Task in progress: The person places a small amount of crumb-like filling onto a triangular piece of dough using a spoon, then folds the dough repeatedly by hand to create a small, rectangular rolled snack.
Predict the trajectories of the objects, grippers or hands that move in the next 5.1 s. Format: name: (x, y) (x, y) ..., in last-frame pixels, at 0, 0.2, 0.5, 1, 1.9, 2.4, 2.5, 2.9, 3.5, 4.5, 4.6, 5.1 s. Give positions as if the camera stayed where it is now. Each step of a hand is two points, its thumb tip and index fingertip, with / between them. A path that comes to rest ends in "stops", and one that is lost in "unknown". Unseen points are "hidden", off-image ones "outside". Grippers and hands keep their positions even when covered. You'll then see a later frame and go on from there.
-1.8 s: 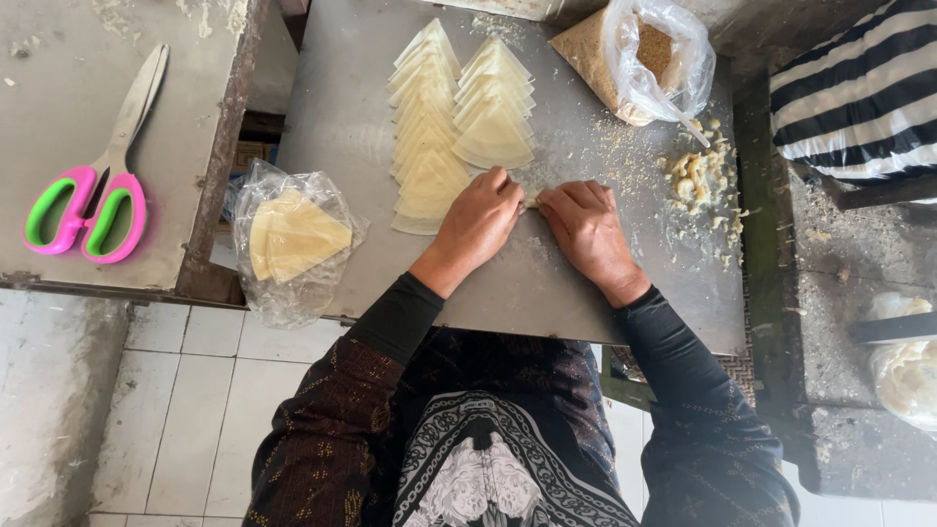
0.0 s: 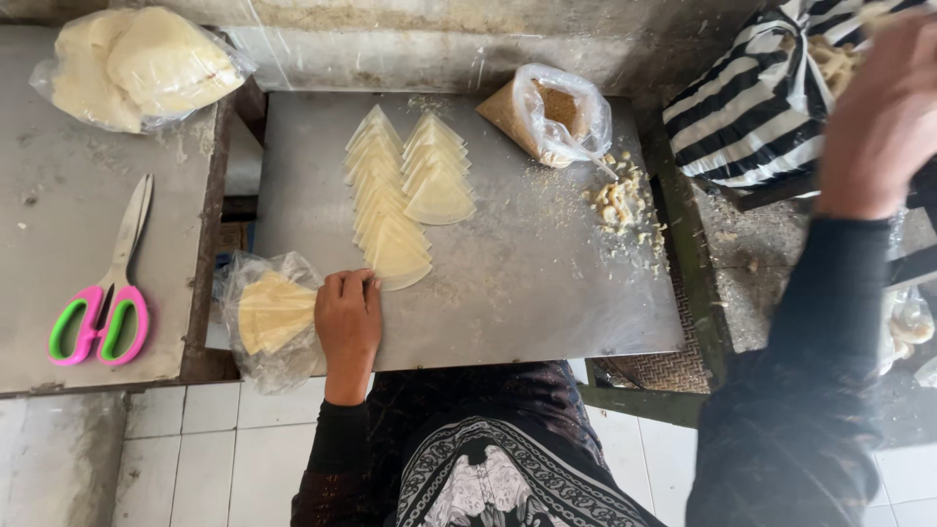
triangular dough wrapper: (401, 271) (401, 271) (401, 263) (490, 219) (484, 261) stops
white plastic spoon: (594, 160) (594, 160) (594, 160) (594, 160) (582, 126) (569, 140) (573, 136) (589, 128) (569, 179) (502, 259) (503, 254) (617, 125)
left hand: (377, 280)/(369, 271) (375, 275)/(369, 264) (383, 266)/(373, 251) (473, 216)/(467, 200) (459, 269)/(452, 261) (460, 269)/(453, 264) (460, 269)/(452, 265) (460, 270)/(452, 266) (455, 269)/(448, 263) (456, 272)/(448, 266) (456, 272)/(449, 266) (459, 269)/(454, 261)

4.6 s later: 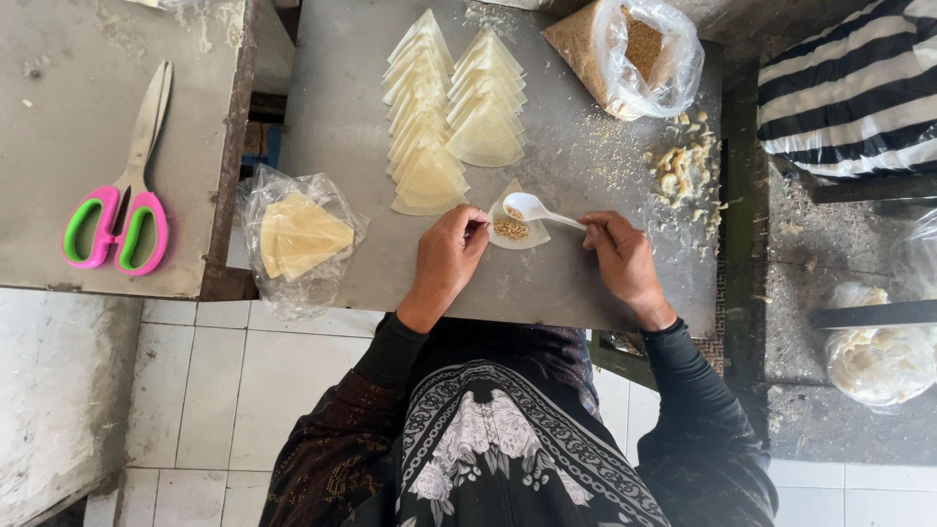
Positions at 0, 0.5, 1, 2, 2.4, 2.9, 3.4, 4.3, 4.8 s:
triangular dough wrapper: (515, 222) (518, 220) (520, 220) (509, 207) (509, 207) (509, 209) (513, 208) (513, 198) (512, 195)
white plastic spoon: (543, 214) (713, 78) (670, 106) stops
left hand: (489, 227)/(482, 219) (493, 226)/(488, 215) (493, 224)/(493, 215) (498, 236)/(500, 223) (503, 243)/(502, 227) (503, 242)/(501, 228) (502, 216)/(498, 209) stops
right hand: (596, 227)/(586, 220) (756, 107)/(746, 110) (569, 232)/(571, 203) (517, 239)/(514, 222) (524, 250)/(514, 227) (524, 246)/(516, 228) (526, 223)/(523, 207) (515, 223)/(516, 215) (518, 220)/(516, 213)

